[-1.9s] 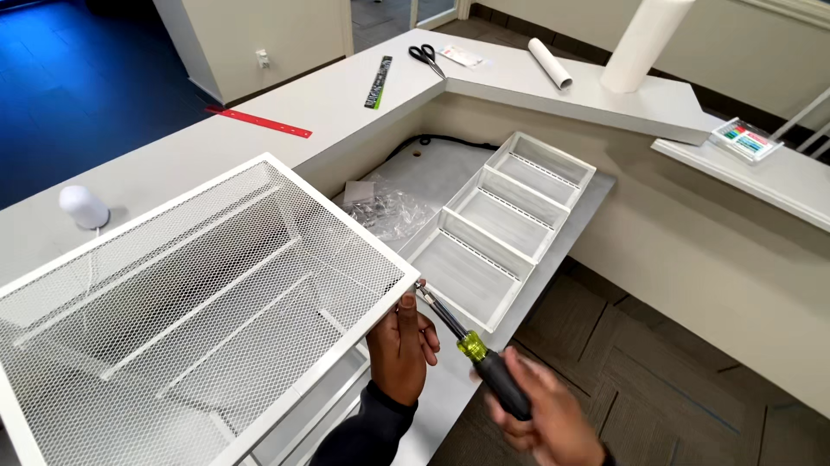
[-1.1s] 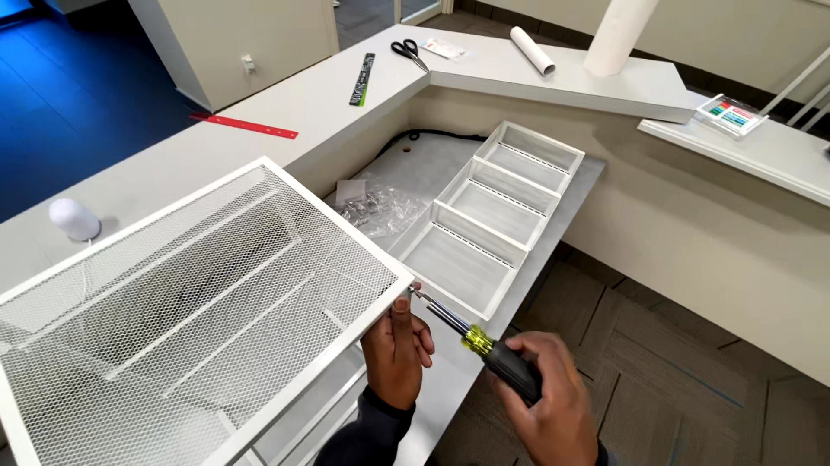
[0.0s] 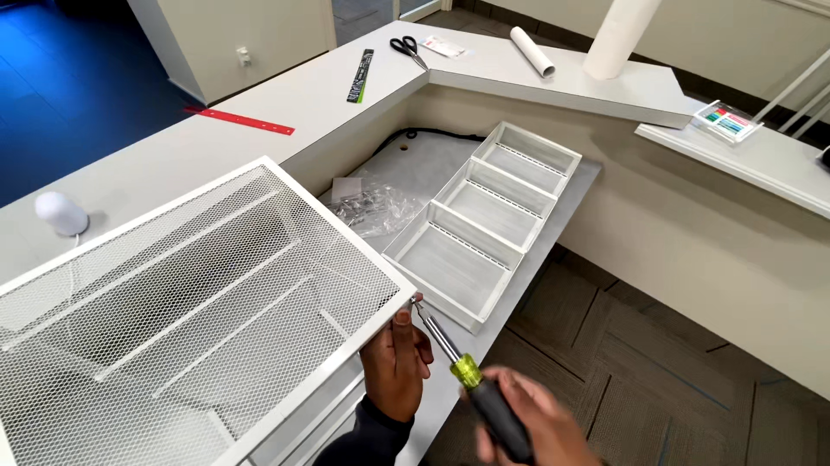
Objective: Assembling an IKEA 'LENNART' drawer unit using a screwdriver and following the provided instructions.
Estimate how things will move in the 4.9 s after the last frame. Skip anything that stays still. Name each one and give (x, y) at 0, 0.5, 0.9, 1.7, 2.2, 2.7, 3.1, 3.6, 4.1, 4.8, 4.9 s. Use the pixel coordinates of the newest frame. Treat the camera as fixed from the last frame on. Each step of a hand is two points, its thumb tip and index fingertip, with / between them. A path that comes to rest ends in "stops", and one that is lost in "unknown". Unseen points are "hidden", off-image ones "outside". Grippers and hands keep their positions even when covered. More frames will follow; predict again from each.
black and yellow-green screwdriver: (467, 371) (481, 368) (482, 367) (481, 378) (485, 376) (484, 377) (487, 375) (483, 390) stops
white drawer unit frame with mesh top: (195, 330) (197, 336) (197, 337) (194, 340) (202, 336) (204, 337) (209, 340) stops
small metal screw: (415, 300) (418, 306) (419, 306) (422, 314) stops
left hand: (400, 313)/(424, 300) (403, 321)/(425, 302) (404, 320)/(427, 302) (405, 330)/(428, 309) (403, 328)/(431, 315) stops
right hand: (505, 378)/(476, 374) (482, 413)/(505, 375) (494, 405)/(499, 379) (474, 431)/(509, 381) (516, 395)/(499, 390) (492, 418)/(506, 379) (506, 402)/(492, 369) (500, 412)/(479, 371) (474, 449)/(482, 372) (485, 427)/(471, 376) (481, 419)/(483, 370)

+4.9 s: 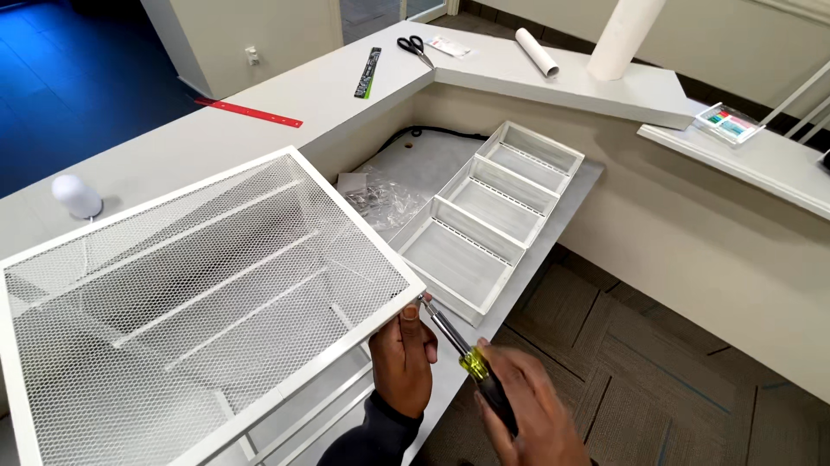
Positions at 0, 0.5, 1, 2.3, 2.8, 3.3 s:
black and yellow-green screwdriver: (476, 365) (471, 371) (507, 337) (405, 345) outside (540, 371)
white drawer unit frame with mesh top: (214, 313) (210, 323) (183, 372) (197, 391) (197, 378) (178, 396)
left hand: (408, 309)/(434, 300) (402, 310)/(429, 299) (381, 407)/(404, 379) outside outside outside
right hand: (477, 395)/(479, 347) (475, 400)/(453, 343) (492, 351)/(498, 377) (391, 358)/(368, 371) outside/(335, 464) (510, 407)/(503, 410)

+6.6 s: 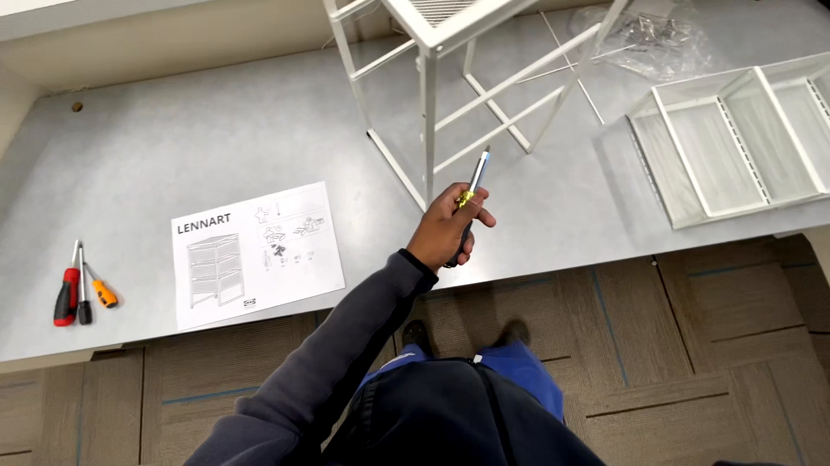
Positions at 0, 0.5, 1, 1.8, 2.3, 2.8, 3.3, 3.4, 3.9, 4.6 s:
black and yellow-green screwdriver: (467, 201) (469, 182) (497, 187) (525, 154) (643, 45) outside (611, 30) (617, 59) (553, 231) (533, 246)
white drawer unit frame with mesh top: (454, 65) (454, 65) (454, 65) outside outside outside outside outside stops
left hand: (478, 195)/(485, 193) (486, 178)/(490, 174) (497, 164)/(503, 176) (430, 61)/(444, 60) (413, 81)/(441, 98) (389, 61)/(415, 51) (341, 151)/(340, 141) (324, 204)/(322, 200) (275, 270)/(282, 259) (292, 257)/(291, 257)

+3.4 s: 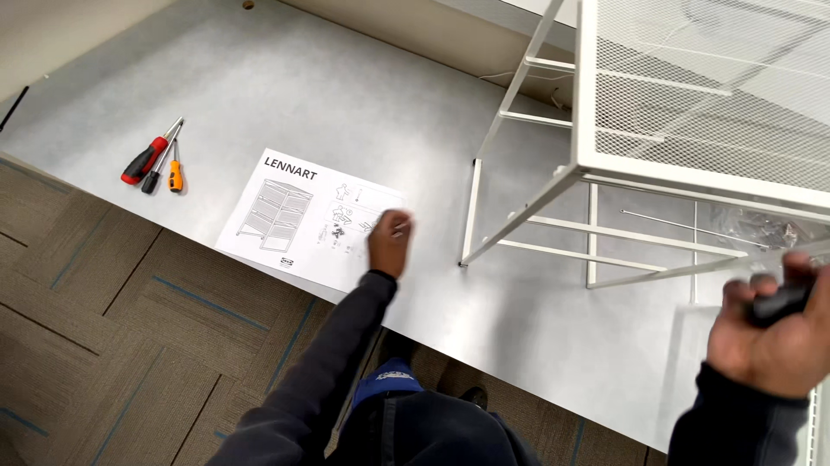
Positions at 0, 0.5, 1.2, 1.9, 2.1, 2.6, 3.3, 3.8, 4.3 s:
black and yellow-green screwdriver: (791, 302) (609, 398) (584, 401) (566, 403) (559, 397) (516, 349) (517, 336) (551, 282) (555, 263)
small metal screw: hidden hidden hidden hidden (338, 212) (502, 261) (515, 240) (560, 176) (564, 162)
left hand: (407, 222)/(407, 218) (323, 240)/(335, 235) (344, 238)/(343, 237) (342, 229)/(342, 224) (340, 214)/(348, 213) (493, 246)/(484, 236) (507, 235)/(505, 224) (554, 174)/(544, 151) (556, 164)/(552, 151)
right hand: (827, 262)/(813, 274) (587, 390)/(581, 393) (561, 391)/(555, 395) (544, 396)/(538, 394) (542, 396)/(532, 383) (496, 358)/(528, 318) (514, 350)/(519, 306) (543, 295)/(557, 254) (551, 275)/(559, 239)

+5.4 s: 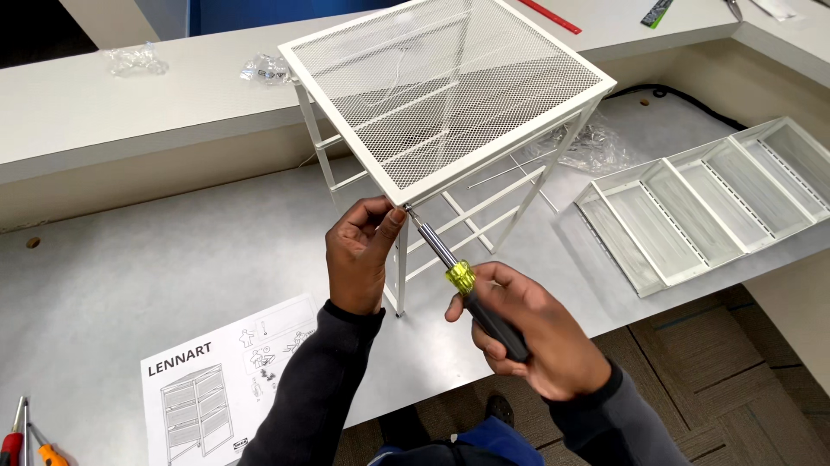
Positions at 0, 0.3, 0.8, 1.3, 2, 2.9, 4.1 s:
black and yellow-green screwdriver: (462, 277) (459, 275) (464, 299) (478, 300) (478, 307) (484, 305) (477, 317)
small metal screw: (407, 208) (400, 210) (422, 218) (426, 222) (431, 227) stops
left hand: (401, 210)/(400, 207) (394, 212)/(394, 210) (401, 225)/(404, 225) (406, 227)/(408, 226) (407, 229)/(411, 227) (410, 232)/(414, 231) (416, 235)/(417, 235)
right hand: (475, 293)/(468, 284) (482, 302)/(467, 268) (488, 328)/(479, 300) (491, 349)/(512, 322) (484, 352)/(515, 332) (507, 357)/(517, 332) (504, 366)/(497, 348)

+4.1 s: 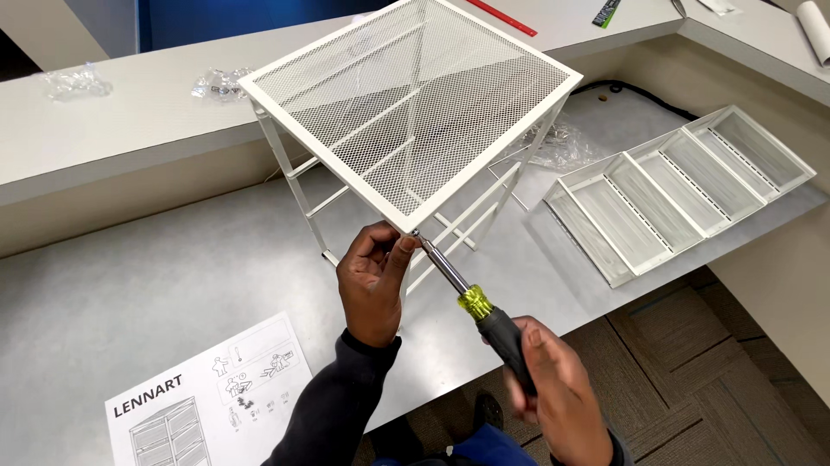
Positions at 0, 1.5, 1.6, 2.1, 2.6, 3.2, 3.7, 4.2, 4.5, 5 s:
black and yellow-green screwdriver: (475, 304) (483, 300) (482, 302) (478, 298) (483, 297) (487, 292) (487, 280) (530, 303) (525, 323) (526, 343)
left hand: (411, 238)/(408, 239) (417, 240)/(411, 241) (418, 243)/(412, 244) (418, 238)/(414, 238) (418, 238)/(414, 238) (416, 240)/(412, 240) (392, 311)/(377, 282) (269, 415)/(260, 408) (263, 411)/(260, 410) (260, 405)/(241, 404)
right hand: (513, 340)/(496, 328) (520, 337)/(500, 327) (504, 348)/(512, 315) (505, 339)/(501, 321) (516, 335)/(503, 325) (530, 326)/(497, 315) (511, 325)/(500, 293) (558, 343)/(540, 309) (555, 362)/(534, 326) (557, 379)/(540, 346)

